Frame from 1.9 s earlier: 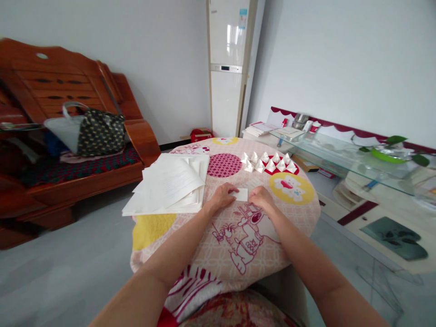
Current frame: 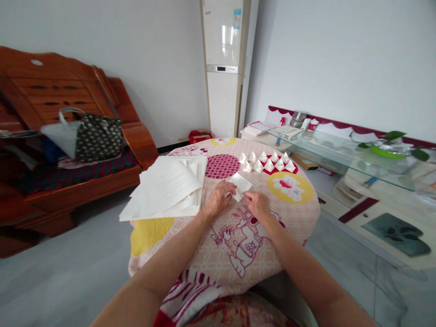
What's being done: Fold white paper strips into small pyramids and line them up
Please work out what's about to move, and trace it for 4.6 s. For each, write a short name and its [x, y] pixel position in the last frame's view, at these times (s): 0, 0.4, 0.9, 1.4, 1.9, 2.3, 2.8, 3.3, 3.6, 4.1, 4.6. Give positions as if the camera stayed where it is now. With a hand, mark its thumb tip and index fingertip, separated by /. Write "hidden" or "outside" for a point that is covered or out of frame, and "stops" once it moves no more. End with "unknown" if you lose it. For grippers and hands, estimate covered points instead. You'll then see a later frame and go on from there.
white folded paper: [238, 186] [239, 194] stops
left hand: [231, 194]/[234, 197] [233, 202]/[237, 203] [232, 203]/[237, 206] [222, 201]/[231, 203] [226, 202]/[231, 202] [231, 195]/[230, 197] [230, 194]/[230, 194] [230, 195]/[230, 194] [230, 195]/[230, 195] [230, 195]/[230, 194] [229, 194]/[229, 190]
right hand: [246, 198]/[241, 195] [250, 197]/[247, 198] [250, 202]/[242, 202] [242, 202]/[239, 203] [241, 205]/[240, 203] [241, 205]/[240, 203] [241, 205]/[239, 203] [242, 205]/[239, 203] [242, 204]/[237, 201] [241, 205]/[234, 204] [239, 206]/[235, 211]

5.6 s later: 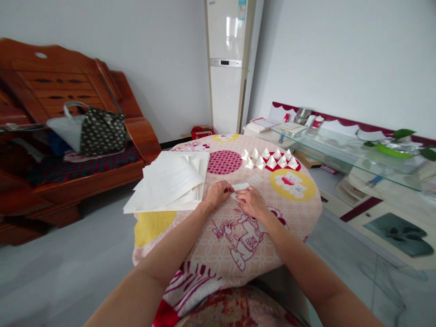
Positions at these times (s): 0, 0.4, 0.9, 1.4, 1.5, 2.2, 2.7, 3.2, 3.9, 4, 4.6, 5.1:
left hand: [228, 192]/[234, 192] [228, 193]/[234, 192] [227, 193]/[233, 193] [229, 194]/[235, 195] [229, 194]/[235, 195] [232, 198]/[238, 200] [235, 201]/[237, 202] [232, 203]/[237, 203] stops
right hand: [241, 201]/[236, 206] [241, 201]/[232, 201] [244, 201]/[239, 206] [251, 196]/[240, 188] [252, 198]/[240, 190] [250, 198]/[242, 199] [247, 195]/[244, 197] [242, 192]/[241, 195] stops

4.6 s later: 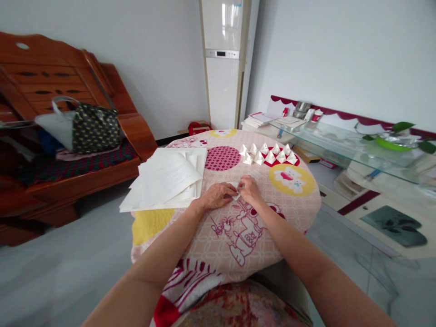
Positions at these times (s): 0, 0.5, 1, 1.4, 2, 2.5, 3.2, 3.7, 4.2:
right hand: [240, 188]/[238, 190] [240, 188]/[237, 189] [244, 189]/[243, 190] [242, 194]/[242, 190] [253, 188]/[247, 188] [244, 200]/[237, 200] [245, 198]/[237, 196] [241, 196]/[240, 198] [246, 185]/[243, 186]

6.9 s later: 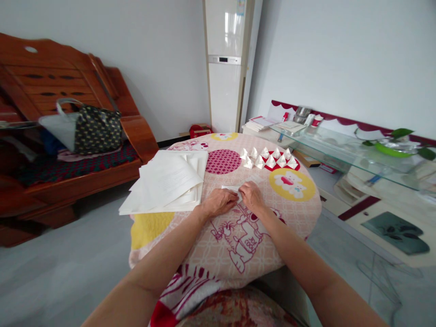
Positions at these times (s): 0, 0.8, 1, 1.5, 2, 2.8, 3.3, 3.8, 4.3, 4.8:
left hand: [235, 203]/[237, 204] [229, 193]/[231, 196] [227, 192]/[228, 193] [219, 189]/[223, 192] [231, 196]/[235, 196] [230, 198]/[236, 198] [232, 197]/[237, 198] [233, 190]/[230, 188] [219, 190]/[226, 186] [228, 194]/[229, 188]
right hand: [242, 192]/[238, 196] [240, 197]/[239, 202] [240, 197]/[239, 203] [239, 199]/[236, 205] [247, 196]/[239, 198] [242, 190]/[238, 183] [248, 187]/[246, 182] [241, 191]/[244, 182] [246, 192]/[244, 184] [246, 194]/[245, 188]

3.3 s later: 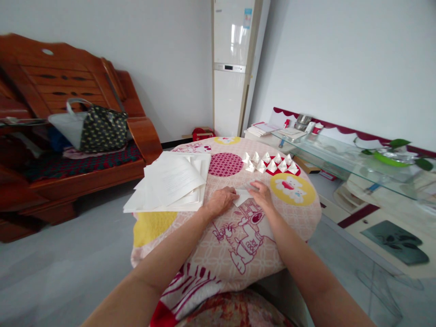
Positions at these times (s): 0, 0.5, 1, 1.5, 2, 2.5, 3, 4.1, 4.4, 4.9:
left hand: [233, 200]/[238, 201] [235, 193]/[232, 191] [221, 192]/[228, 188] [230, 196]/[231, 191] [232, 197]/[235, 194] [232, 188]/[236, 187] [230, 200]/[237, 200] [229, 193]/[228, 195] stops
right hand: [249, 190]/[248, 185] [243, 195]/[245, 185] [247, 196]/[246, 187] [247, 197]/[247, 191] [247, 194]/[246, 190] [249, 192]/[249, 195] [248, 201]/[242, 203] [248, 196]/[248, 199] stops

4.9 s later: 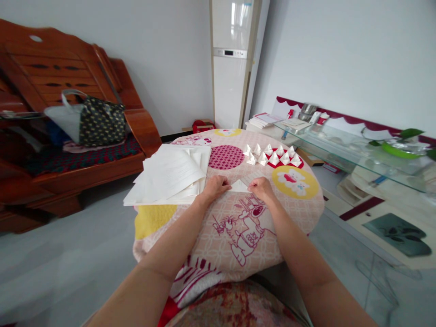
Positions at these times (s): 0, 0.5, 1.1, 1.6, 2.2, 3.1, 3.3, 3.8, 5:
white folded paper: [239, 187] [239, 187] [241, 186] [241, 185] [240, 187] [238, 187] [239, 187] [244, 178] [242, 181]
left hand: [229, 187]/[228, 188] [228, 187]/[232, 186] [236, 188]/[234, 188] [235, 189]/[234, 188] [223, 190]/[232, 187] [224, 190]/[233, 183] [224, 190]/[233, 182] [230, 174]/[231, 170] [239, 178]/[239, 176]
right hand: [249, 189]/[249, 191] [251, 189]/[248, 189] [251, 188]/[248, 189] [246, 191]/[248, 189] [256, 193]/[254, 194] [247, 185]/[245, 179] [245, 186]/[244, 180] [251, 179]/[250, 178] [245, 185]/[246, 187]

